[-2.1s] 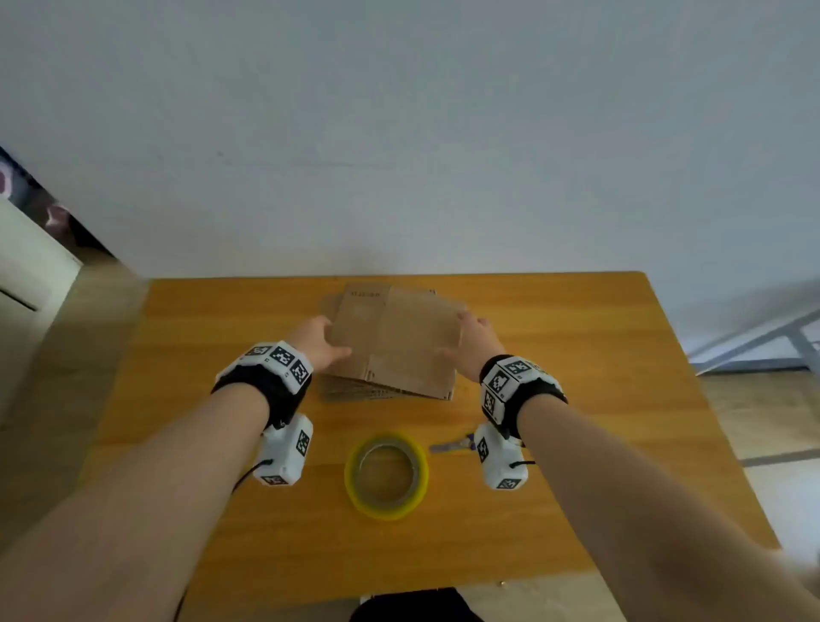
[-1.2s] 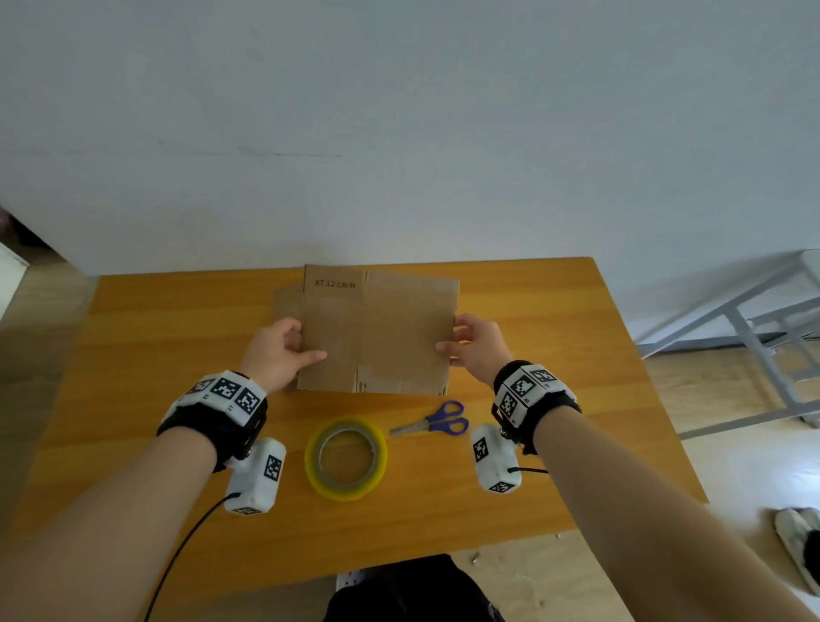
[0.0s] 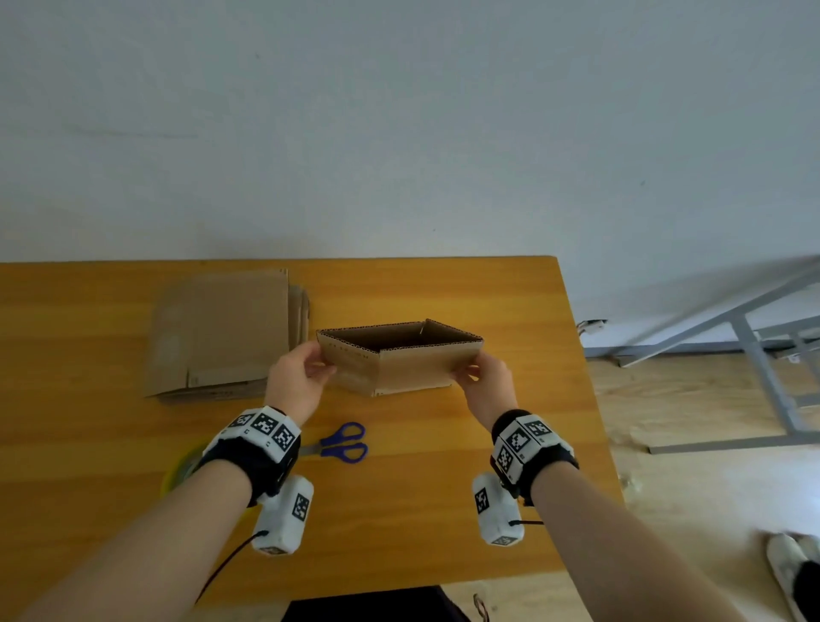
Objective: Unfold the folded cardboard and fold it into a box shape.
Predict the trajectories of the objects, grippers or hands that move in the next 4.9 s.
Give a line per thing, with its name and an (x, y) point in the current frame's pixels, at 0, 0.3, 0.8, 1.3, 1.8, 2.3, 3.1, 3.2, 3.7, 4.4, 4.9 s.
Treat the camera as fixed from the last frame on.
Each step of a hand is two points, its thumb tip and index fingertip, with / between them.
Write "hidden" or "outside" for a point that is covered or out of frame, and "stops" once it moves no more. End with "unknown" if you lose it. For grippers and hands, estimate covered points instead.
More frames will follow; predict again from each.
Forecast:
small cardboard box: (400, 357) (391, 357) (367, 360) (356, 360) (360, 360) (363, 363) (358, 367) (359, 369) (358, 369) (359, 367) (352, 369)
left hand: (332, 367)/(330, 357) (319, 367)/(323, 347) (308, 341)/(322, 333) (304, 340)/(322, 340) (310, 342)/(315, 324) (316, 345)/(320, 327) (312, 363)/(327, 329) (314, 363)/(330, 328) (317, 358)/(333, 331) (331, 380)/(335, 343) (329, 379)/(334, 344)
right hand: (460, 370)/(457, 355) (442, 379)/(443, 362) (423, 389)/(404, 371) (409, 350)/(409, 356) (394, 357)/(405, 351) (394, 362)/(406, 353) (373, 397)/(396, 356) (374, 392)/(396, 353) (384, 381)/(387, 349) (393, 358)/(411, 322) (352, 394)/(347, 344)

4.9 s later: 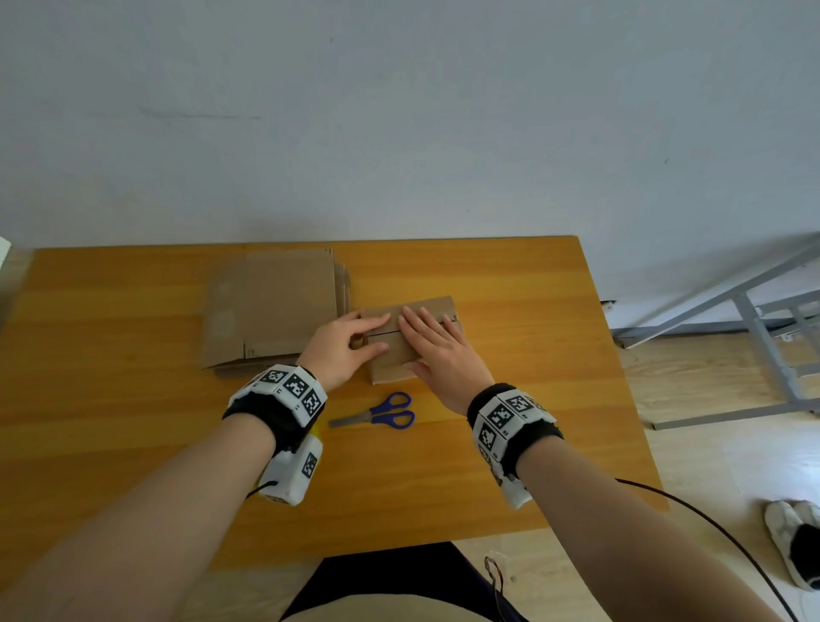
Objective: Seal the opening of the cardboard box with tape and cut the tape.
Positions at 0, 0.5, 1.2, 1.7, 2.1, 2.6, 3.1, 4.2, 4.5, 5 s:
small cardboard box: (407, 337) (409, 343) (409, 344) (410, 343) (413, 345) (418, 348) (415, 349) (422, 354) (422, 354) (428, 360)
yellow tape roll: (307, 433) (307, 433) (260, 470) (307, 391) (382, 340) (398, 331) (391, 322) (410, 328) (416, 321) (417, 316)
left hand: (388, 346)/(389, 314) (333, 433)/(323, 424) (307, 467)/(305, 444) (332, 374)/(323, 344) (385, 335)/(399, 292) (411, 336)/(414, 296) (413, 335)/(416, 298) (408, 312)/(415, 299) (409, 312)/(417, 300) (416, 323)/(420, 302)
right hand: (409, 360)/(401, 315) (407, 358)/(402, 317) (408, 356)/(403, 314) (410, 355)/(401, 313) (412, 345)/(401, 309) (426, 325)/(412, 314) (426, 318)/(421, 324) (429, 302)/(440, 312) (435, 308)/(443, 297) (413, 319)/(437, 297)

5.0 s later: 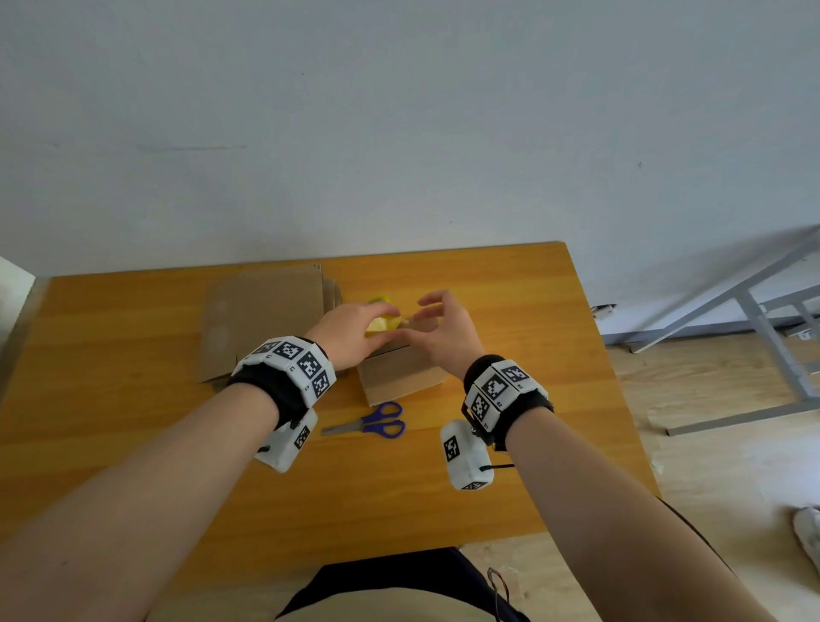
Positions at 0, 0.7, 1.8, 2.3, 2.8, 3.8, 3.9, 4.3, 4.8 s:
yellow tape roll: (378, 321) (378, 324) (369, 309) (364, 327) (372, 331) (373, 304) (375, 303) (384, 307) (389, 304)
left hand: (396, 331)/(400, 311) (347, 359)/(376, 286) (346, 316)/(332, 277) (344, 334)/(329, 306) (360, 341)/(347, 334) (347, 306)/(342, 295) (351, 304)/(348, 298) (370, 314)/(364, 303) (369, 309)/(373, 316)
right hand: (392, 327)/(416, 305) (413, 319)/(416, 320) (418, 328)/(417, 331) (416, 327)/(418, 332) (418, 325)/(419, 334) (442, 316)/(445, 324) (440, 317)/(443, 324) (443, 318)/(446, 325) (468, 326)/(467, 328)

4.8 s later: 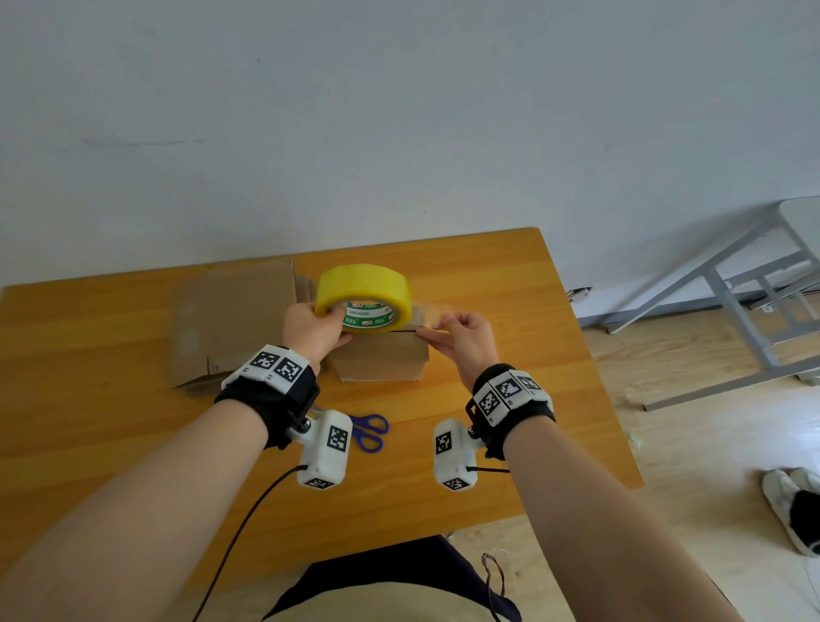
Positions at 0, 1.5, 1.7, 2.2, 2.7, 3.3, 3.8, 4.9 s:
small cardboard box: (381, 346) (381, 346) (380, 345) (373, 346) (364, 343) (352, 343) stops
yellow tape roll: (364, 298) (374, 303) (374, 302) (372, 304) (317, 299) (301, 298) (279, 306) (283, 309)
left hand: (343, 304)/(347, 311) (354, 309)/(347, 299) (355, 307)/(352, 284) (351, 305)/(348, 289) (290, 299)/(290, 277) (275, 297)/(275, 271) (252, 306)/(255, 282) (255, 308)/(257, 284)
right hand: (445, 316)/(444, 318) (443, 344)/(439, 313) (402, 365)/(419, 299) (389, 362)/(416, 300) (385, 364)/(408, 297) (384, 366)/(377, 298) (387, 366)/(385, 300) (377, 368)/(363, 298)

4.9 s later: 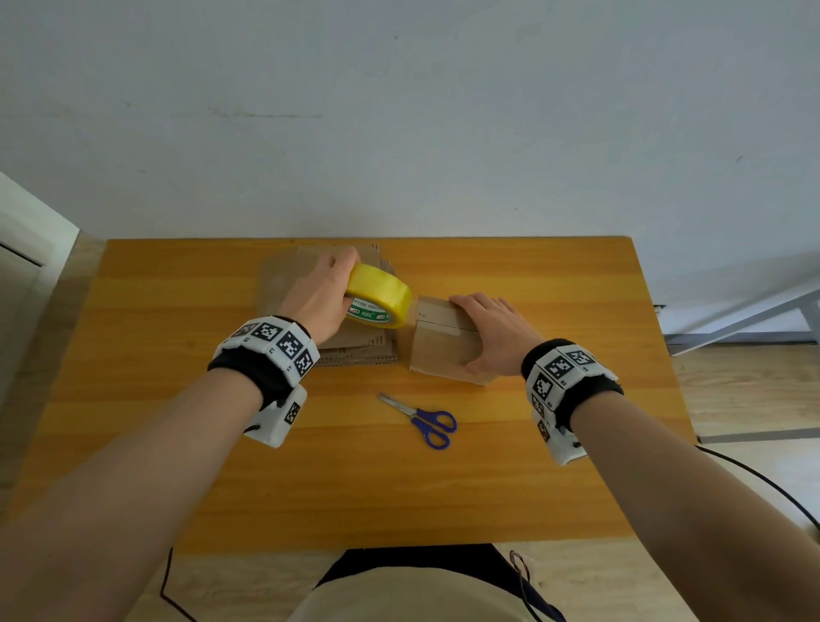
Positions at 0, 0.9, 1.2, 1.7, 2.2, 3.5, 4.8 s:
small cardboard box: (454, 339) (464, 337) (474, 335) (477, 339) (492, 335) (485, 340) (485, 340)
yellow tape roll: (375, 296) (387, 314) (392, 321) (382, 351) (393, 360) (399, 389) (391, 386)
blue-handled scissors: (422, 419) (422, 419) (422, 419) (422, 419) (422, 419) (419, 419) (467, 405)
flat folded cardboard sheet: (311, 290) (311, 290) (311, 290) (329, 292) stops
left hand: (349, 293)/(353, 268) (362, 316)/(365, 293) (380, 333)/(377, 303) (411, 342)/(381, 344) (424, 355)/(405, 350) (430, 377)/(427, 350) (423, 374)/(422, 351)
right hand: (460, 368)/(451, 295) (470, 359)/(444, 290) (429, 365)/(429, 301) (438, 368)/(431, 314) (459, 367)/(448, 315) (431, 433)/(437, 411) (471, 416)/(468, 435)

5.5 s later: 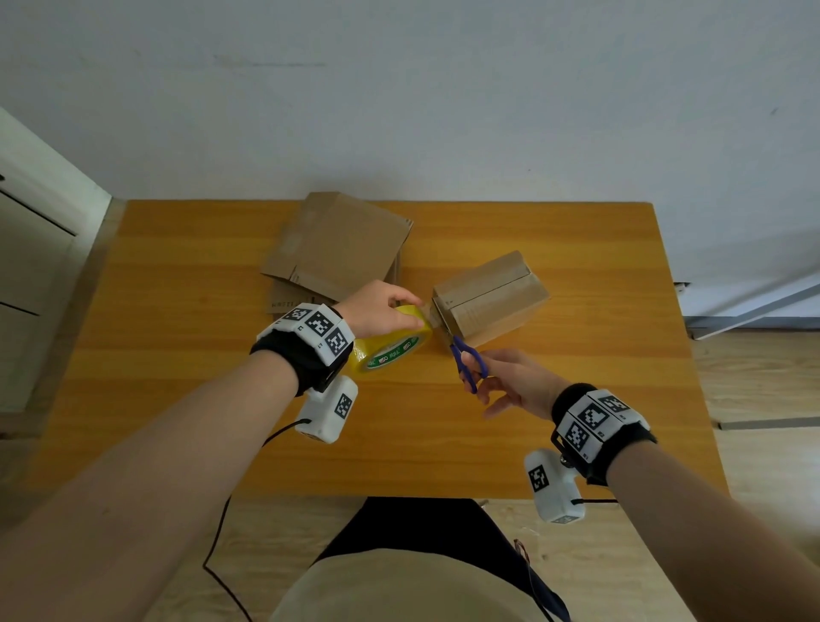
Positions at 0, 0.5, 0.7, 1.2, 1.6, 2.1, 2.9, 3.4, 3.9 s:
yellow tape roll: (392, 339) (389, 338) (388, 337) (394, 321) (387, 351) (382, 349) (372, 362) (379, 371) (379, 371)
blue-handled scissors: (461, 353) (462, 351) (463, 350) (483, 351) (477, 358) (474, 359) (466, 369) stops
left hand: (425, 324)/(424, 303) (422, 324)/(422, 303) (422, 325)/(422, 303) (407, 332)/(411, 312) (414, 329)/(406, 329) (404, 338)/(392, 335) (395, 395)/(416, 380) (400, 319)/(455, 291) (398, 306)/(447, 297)
right hand: (460, 354)/(457, 376) (458, 353)/(461, 374) (461, 356)/(465, 375) (475, 362)/(487, 375) (471, 369)/(482, 380) (468, 371)/(479, 383) (457, 382)/(476, 382) (456, 381)/(477, 381) (450, 382)/(472, 391)

